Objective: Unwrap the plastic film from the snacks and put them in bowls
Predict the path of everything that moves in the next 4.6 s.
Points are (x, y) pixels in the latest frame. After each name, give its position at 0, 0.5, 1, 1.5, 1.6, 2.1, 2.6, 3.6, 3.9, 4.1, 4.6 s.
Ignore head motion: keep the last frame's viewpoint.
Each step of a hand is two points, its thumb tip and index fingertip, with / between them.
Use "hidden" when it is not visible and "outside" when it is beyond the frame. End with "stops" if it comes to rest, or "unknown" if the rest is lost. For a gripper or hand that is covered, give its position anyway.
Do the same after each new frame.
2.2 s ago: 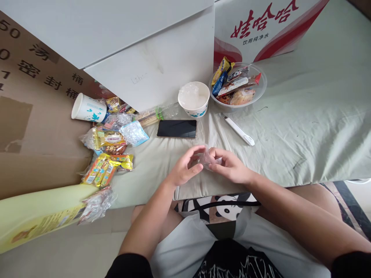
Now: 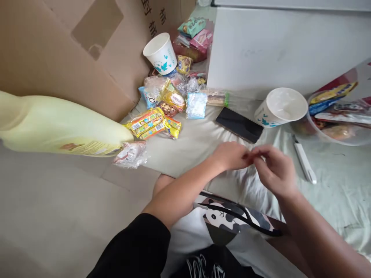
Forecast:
blue and yellow snack packets: (197, 105) (226, 124) (266, 150) (259, 146) (259, 144) (234, 117) (254, 152) (259, 169) (262, 178) (263, 177) (260, 168)
clear plastic film sheet: (197, 104) (226, 124) (266, 151) (259, 146) (259, 144) (234, 116) (254, 151) (259, 168) (262, 177) (263, 176) (255, 156)
white utility knife: (304, 161) (304, 161) (304, 161) (304, 152) (302, 153) (285, 159) (304, 146) (338, 152) stops
right hand: (254, 157)/(250, 156) (198, 115)/(197, 105) unknown

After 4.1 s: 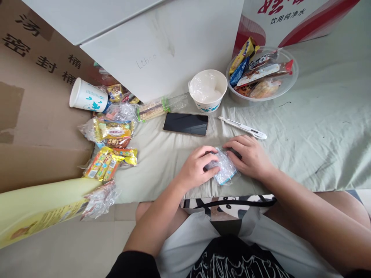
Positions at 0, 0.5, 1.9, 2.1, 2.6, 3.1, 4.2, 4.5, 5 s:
blue and yellow snack packets: (224, 167) (213, 162) (221, 151) (222, 151) (222, 150) (222, 151) (220, 153) (220, 154) (219, 157)
clear plastic film sheet: (223, 166) (205, 152) (208, 148) (212, 150) (215, 151) (213, 152) (213, 153) (211, 155) (215, 162)
left hand: (220, 168)/(219, 164) (198, 145)/(197, 147) (176, 141)/(174, 142) (185, 145)/(184, 142) (191, 148)/(193, 144) (191, 148)/(194, 149) (197, 152)/(199, 147) (205, 158)/(203, 147) (201, 176)/(205, 183)
right hand: (227, 150)/(222, 150) (221, 163)/(218, 153) (249, 143)/(244, 145) (253, 143)/(247, 146) (247, 141)/(244, 150) (242, 143)/(241, 152) (234, 148)/(236, 157) (232, 149)/(237, 159) (244, 149)/(243, 156)

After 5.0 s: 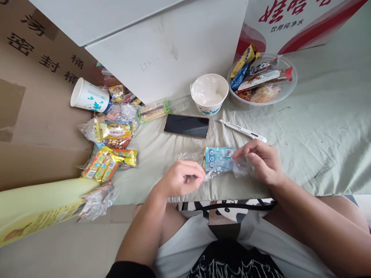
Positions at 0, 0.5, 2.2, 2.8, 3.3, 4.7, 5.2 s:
blue and yellow snack packets: (220, 160) (219, 163) (214, 163) (217, 159) hidden (279, 64) (256, 89)
clear plastic film sheet: (216, 164) (213, 171) (210, 157) (203, 150) (214, 161) (200, 149) (199, 148)
left hand: (201, 178)/(206, 186) (209, 169)/(207, 153) (191, 145)/(192, 153) (183, 143)/(180, 157) (191, 145)/(194, 158) (187, 144)/(187, 156) (188, 144)/(188, 156)
right hand: (246, 153)/(244, 160) (227, 179)/(224, 173) (222, 165)/(217, 153) (226, 162)/(221, 155) unknown

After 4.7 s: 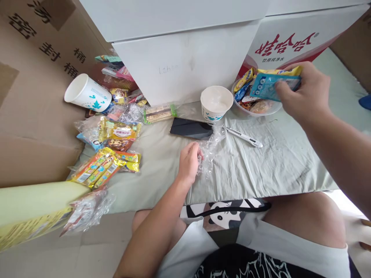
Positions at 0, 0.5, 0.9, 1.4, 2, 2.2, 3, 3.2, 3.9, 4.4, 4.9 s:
blue and yellow snack packets: (275, 83) (260, 100) (250, 100) (254, 96) stops
clear plastic film sheet: (210, 149) (209, 148) (208, 146) (205, 149) (217, 159) (217, 153) (214, 155) (223, 149) (214, 151) (213, 155) (215, 157)
left hand: (197, 144)/(198, 155) (198, 144)/(198, 156) (199, 145)/(199, 156) (203, 145)/(202, 158) (192, 136)/(188, 148) (191, 139)/(188, 149) (205, 180)/(202, 170) (208, 179)/(209, 158) (182, 154)/(182, 155) (185, 143)/(183, 144) (193, 143)/(191, 146)
right hand: (278, 81)/(281, 75) (259, 104)/(256, 89) (249, 101)/(251, 96) (254, 144)/(251, 125) (240, 166)/(238, 173) (237, 164)/(237, 168) (240, 161)/(239, 160) (246, 153)/(244, 155) (237, 157)/(234, 154) (240, 149)/(237, 142) (236, 152)/(233, 146)

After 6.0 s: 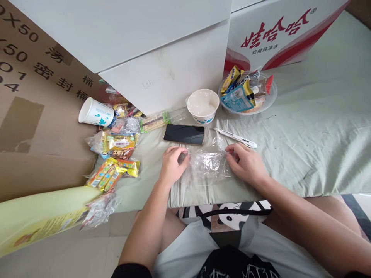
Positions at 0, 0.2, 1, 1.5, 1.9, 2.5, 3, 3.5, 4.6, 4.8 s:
clear plastic film sheet: (208, 164) (207, 165) (205, 160) (202, 171) (220, 186) (215, 175) (222, 177) (216, 178) (214, 181) (214, 181)
left hand: (186, 156)/(188, 153) (188, 157)/(189, 154) (218, 185)/(214, 160) (181, 153)/(188, 148) (204, 160)/(210, 155) (198, 155)/(201, 154) (204, 161)/(201, 164) (205, 162)/(201, 159) (208, 164)/(204, 166) (209, 164)/(205, 166)
right hand: (228, 154)/(226, 153) (228, 154)/(226, 154) (227, 154)/(226, 153) (224, 162)/(221, 149) (220, 165)/(217, 159) (224, 154)/(221, 155) (230, 153)/(226, 161) (217, 161)/(222, 162) (217, 165)/(219, 166) (217, 166)/(218, 167)

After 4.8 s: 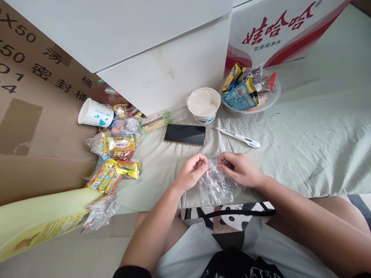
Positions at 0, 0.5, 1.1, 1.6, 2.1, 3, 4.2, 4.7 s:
clear plastic film sheet: (217, 182) (217, 183) (217, 183) (216, 174) (212, 159) (211, 167) (190, 164) (198, 98)
left hand: (211, 165)/(207, 167) (210, 166)/(208, 168) (211, 166)/(208, 168) (207, 162)/(199, 160) (206, 164)/(202, 151) (199, 162)/(193, 167) (195, 167)/(187, 155) (201, 102)/(198, 98)
right hand: (220, 166)/(220, 168) (220, 167)/(219, 169) (220, 167)/(219, 169) (228, 152)/(226, 161) (221, 158)/(217, 154) (223, 161)/(223, 163) (233, 169)/(224, 166) (267, 119)/(266, 103)

